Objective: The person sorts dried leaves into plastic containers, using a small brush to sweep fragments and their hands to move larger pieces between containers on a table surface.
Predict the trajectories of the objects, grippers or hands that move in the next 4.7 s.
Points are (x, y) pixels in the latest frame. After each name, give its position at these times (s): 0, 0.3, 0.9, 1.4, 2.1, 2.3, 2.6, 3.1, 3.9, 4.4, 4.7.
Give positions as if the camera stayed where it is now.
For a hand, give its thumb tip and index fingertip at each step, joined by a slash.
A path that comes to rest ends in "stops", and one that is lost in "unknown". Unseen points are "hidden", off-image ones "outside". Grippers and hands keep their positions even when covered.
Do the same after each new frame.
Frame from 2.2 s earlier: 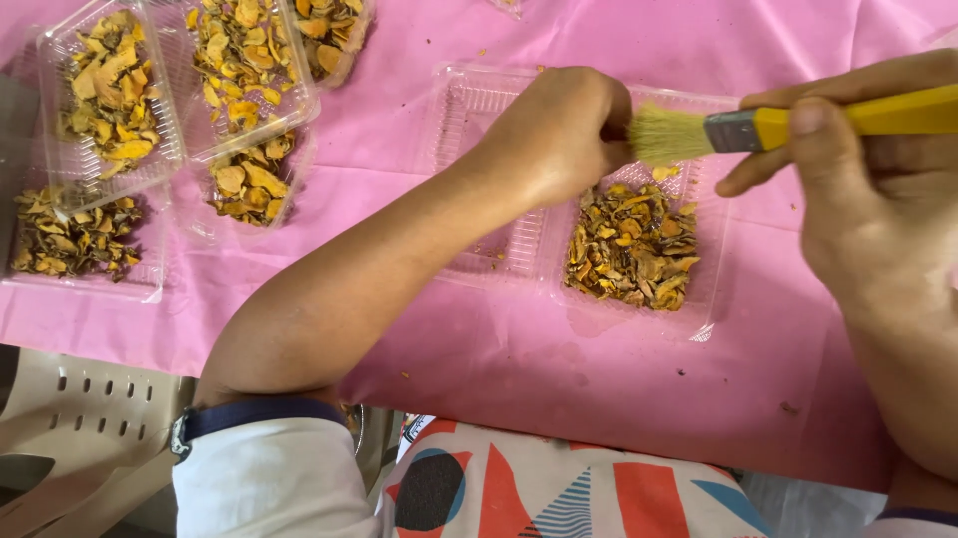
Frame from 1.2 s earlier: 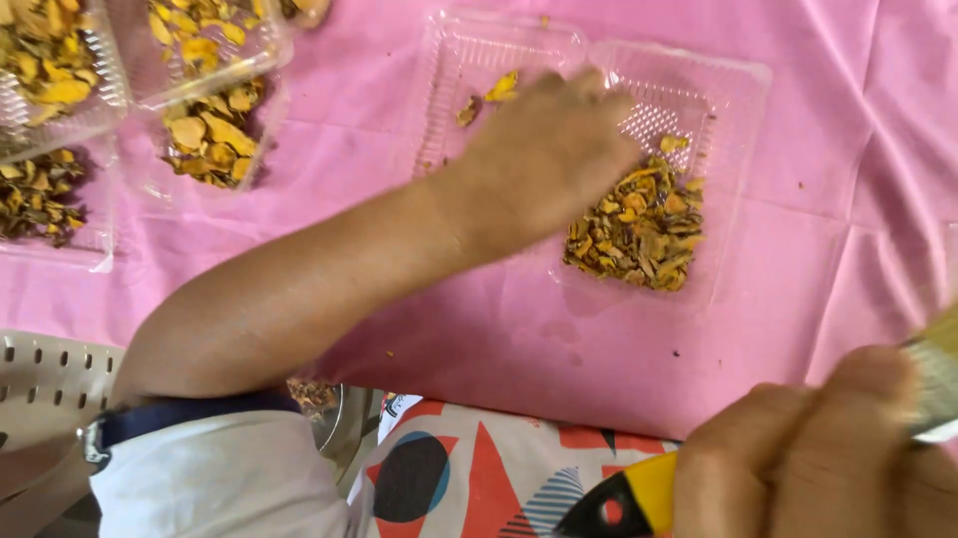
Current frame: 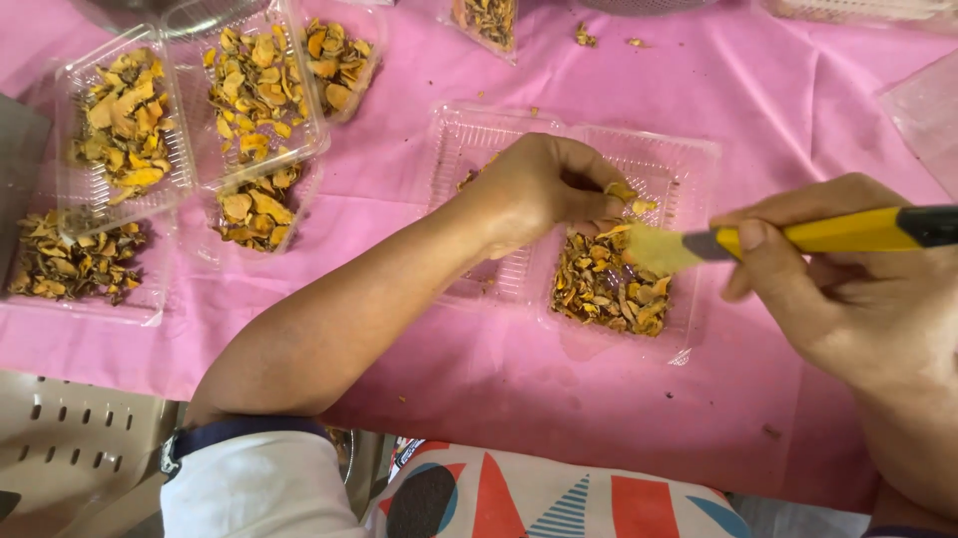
yellow-handled paintbrush: (793, 238) (795, 216) (809, 173) (799, 180) (806, 204) (836, 183) (802, 189) (696, 156) (758, 141) (771, 151) (697, 158)
dried yellow slice: (620, 193) (605, 171) hidden hidden hidden hidden hidden hidden hidden hidden hidden
small dried orange slice: hidden hidden hidden hidden hidden (615, 163) (555, 146) hidden hidden hidden hidden
left hand: (614, 213)/(626, 197) (598, 200)/(607, 176) (454, 178)/(475, 186) (571, 265)/(590, 274) (613, 187)/(629, 183) (620, 184)/(621, 174) (555, 162)/(562, 149) (548, 219)/(545, 227) (557, 245)/(572, 264) (555, 265)/(571, 271) (558, 263)/(573, 272)
right hand: (750, 216)/(734, 202) (752, 200)/(721, 195) (791, 152)/(786, 146) (797, 164)/(792, 157) (762, 186)/(757, 173) (796, 172)/(797, 154) (770, 168)/(766, 163) (663, 161)/(666, 137) (707, 140)/(715, 113) (723, 149)/(725, 127) (678, 159)/(679, 141)

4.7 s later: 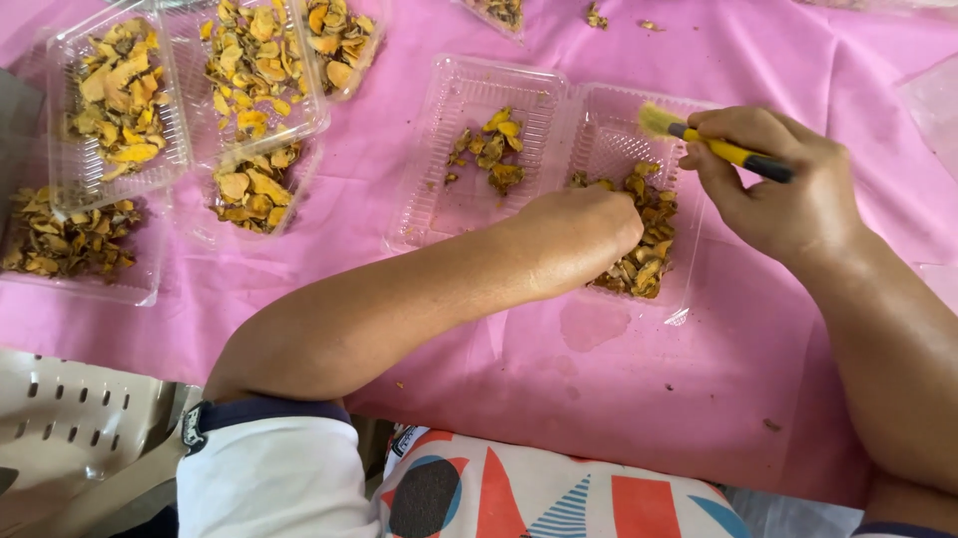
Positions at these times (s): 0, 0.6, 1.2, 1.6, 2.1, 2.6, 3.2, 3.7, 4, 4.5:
yellow-handled paintbrush: (718, 145) (736, 131) (797, 125) (809, 187) (847, 161) (817, 147) (840, 121) (830, 122) (837, 123) (815, 129)
dried yellow slice: hidden hidden hidden hidden (617, 183) (611, 180) (532, 116) hidden hidden hidden
left hand: (568, 252)/(583, 262) (558, 229)/(588, 248) (608, 201)/(610, 195) (626, 162)/(631, 156) (618, 183)/(619, 172) (612, 184)/(618, 173) (552, 122)/(556, 108) (564, 174)/(563, 203) (610, 251)/(621, 264) (578, 323)/(591, 330)
right hand: (698, 146)/(701, 126) (712, 128)/(718, 115) (755, 114)/(764, 103) (764, 165)/(760, 163) (796, 147)/(774, 144) (766, 133)/(753, 150) (799, 95)/(809, 114) (799, 99)/(805, 110) (801, 99)/(809, 112) (761, 115)/(767, 125)

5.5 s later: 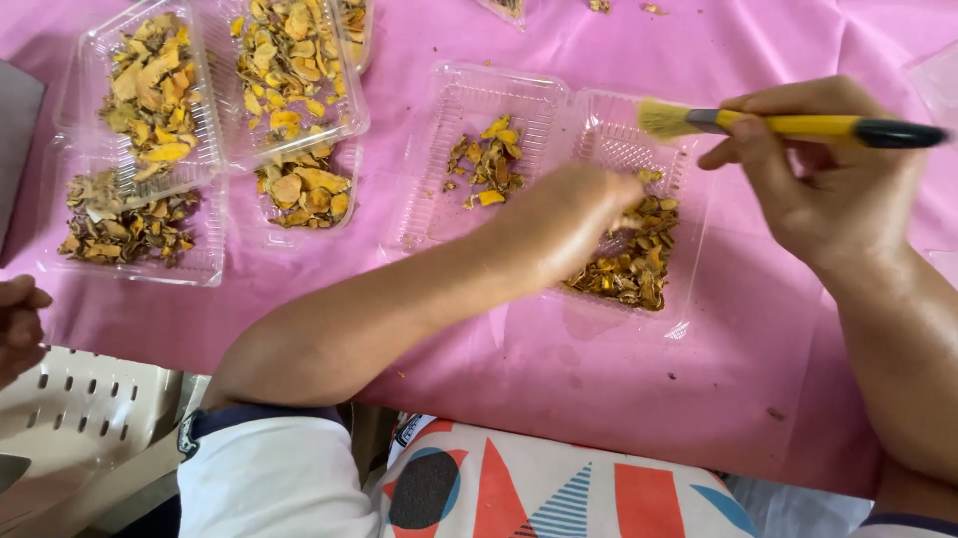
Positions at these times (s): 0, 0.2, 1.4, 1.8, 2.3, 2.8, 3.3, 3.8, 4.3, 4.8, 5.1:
yellow-handled paintbrush: (790, 126) (837, 152) (807, 122) (816, 124) (845, 145) (837, 154) (799, 169) (824, 167) (818, 150) (777, 139) (856, 143)
pinch of dried yellow-brown slices: hidden hidden hidden hidden (623, 195) (616, 148) (609, 143) (602, 137) hidden hidden hidden
left hand: (605, 219)/(598, 236) (603, 180)/(622, 143) (526, 189)/(532, 190) (609, 206)/(606, 219) (627, 194)/(638, 189) (613, 152)/(625, 131) (626, 162)/(633, 127) (605, 142)/(615, 99) (505, 193)/(513, 192) (601, 215)/(599, 228) (628, 179)/(645, 183)
right hand: (743, 117)/(752, 109) (798, 131)/(781, 121) (765, 110)/(767, 105) (769, 107)/(771, 105) (803, 122)/(792, 116) (806, 127)/(780, 130) (754, 145)/(732, 150) (772, 139)/(746, 142) (782, 120)/(750, 124) (737, 124)/(728, 141) (832, 93)/(787, 100)

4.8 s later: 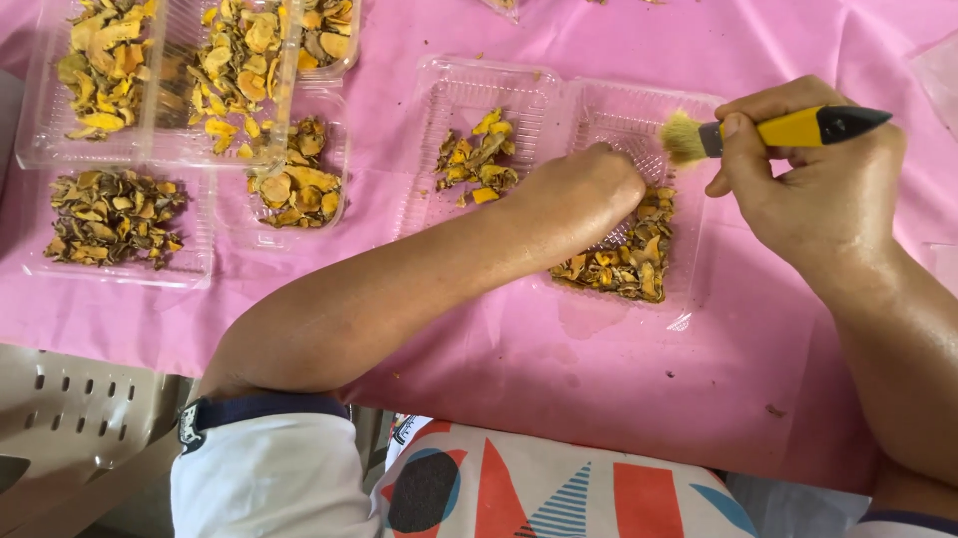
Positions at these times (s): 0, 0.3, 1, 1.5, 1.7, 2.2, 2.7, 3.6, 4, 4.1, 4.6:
yellow-handled paintbrush: (778, 131) (862, 135) (816, 197) (780, 136) (791, 128) (776, 127) (813, 177) (819, 140) (816, 139) (808, 143) (820, 137)
left hand: (598, 210)/(596, 224) (625, 174)/(643, 178) (611, 160)/(613, 151) (468, 154)/(477, 166) (537, 194)/(551, 201) (618, 238)/(619, 245) (633, 159)/(635, 143) (450, 154)/(470, 169) (588, 276)/(595, 279) (576, 281)/(583, 291) (611, 191)/(628, 175)
right hand: (738, 115)/(728, 133) (837, 83)/(790, 91) (755, 167)/(734, 175) (731, 125)/(720, 140) (739, 118)/(732, 130) (731, 113)/(720, 139) (771, 147)/(747, 156) (787, 110)/(763, 114) (772, 116)/(748, 113) (762, 120)/(741, 118) (798, 99)/(768, 125)

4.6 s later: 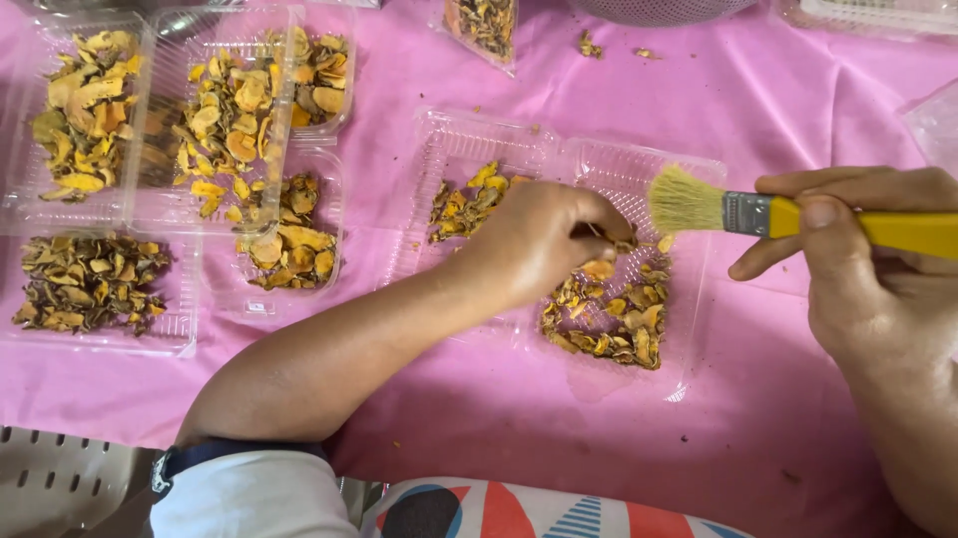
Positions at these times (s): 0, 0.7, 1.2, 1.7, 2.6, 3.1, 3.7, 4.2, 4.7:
yellow-handled paintbrush: (838, 223) (799, 274) (776, 267) (810, 252) (762, 193) (821, 215) (791, 267) (821, 230) (835, 218)
pinch of dried yellow slices: (617, 245) (610, 216) (605, 203) (564, 191) hidden hidden hidden hidden hidden
left hand: (616, 254)/(633, 239) (611, 223)/(626, 186) (603, 213)/(623, 181) (577, 186)/(588, 156) (565, 289)/(574, 302) (568, 269)/(585, 278) (609, 218)/(626, 199) (421, 178)/(452, 189) (629, 295)/(628, 309)
right hand: (816, 187)/(781, 204) (753, 244)/(720, 245) (738, 252)/(704, 287) (782, 225)/(749, 226) (727, 183)/(729, 172) (783, 194)/(778, 183) (751, 253)/(735, 240) (804, 201)/(786, 214) (829, 192)/(810, 196)

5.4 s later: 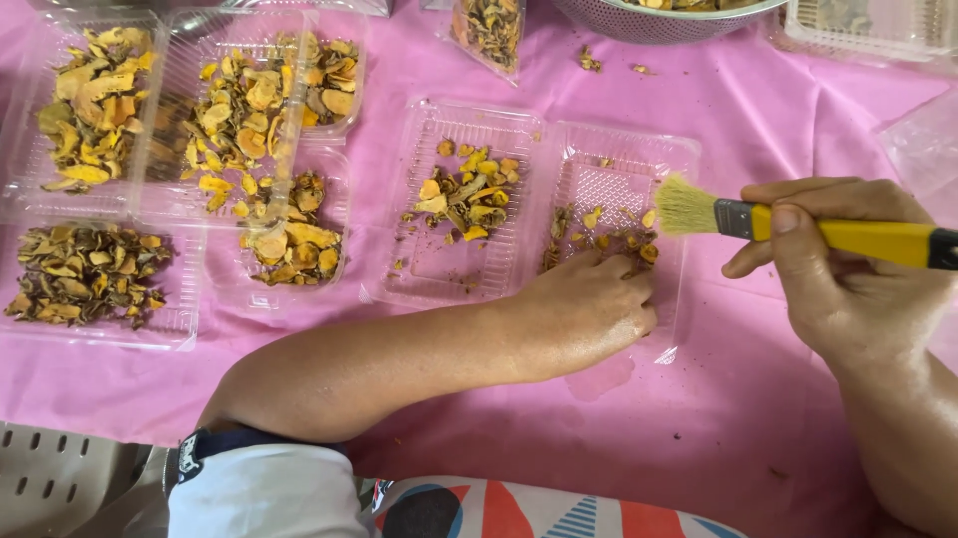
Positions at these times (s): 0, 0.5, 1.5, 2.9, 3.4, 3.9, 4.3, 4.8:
yellow-handled paintbrush: (823, 232) (802, 236) (771, 273) (772, 234) (784, 231) (812, 258) (806, 255) (818, 260)
pinch of dried yellow slices: hidden hidden hidden hidden hidden (613, 209) (629, 186) (594, 155)
left hand: (607, 314)/(614, 333) (571, 278)/(583, 289) (612, 200)/(623, 197) (446, 178)/(454, 186) (558, 293)/(572, 301) (611, 211)/(631, 201) (624, 202)/(626, 181) (593, 160)/(601, 147)
right hand: (779, 204)/(766, 201) (777, 211)/(767, 216) (734, 258)/(702, 250) (732, 211)/(716, 212) (742, 208)/(735, 209) (782, 236)/(766, 229) (767, 237)/(757, 230) (789, 238)/(773, 233)

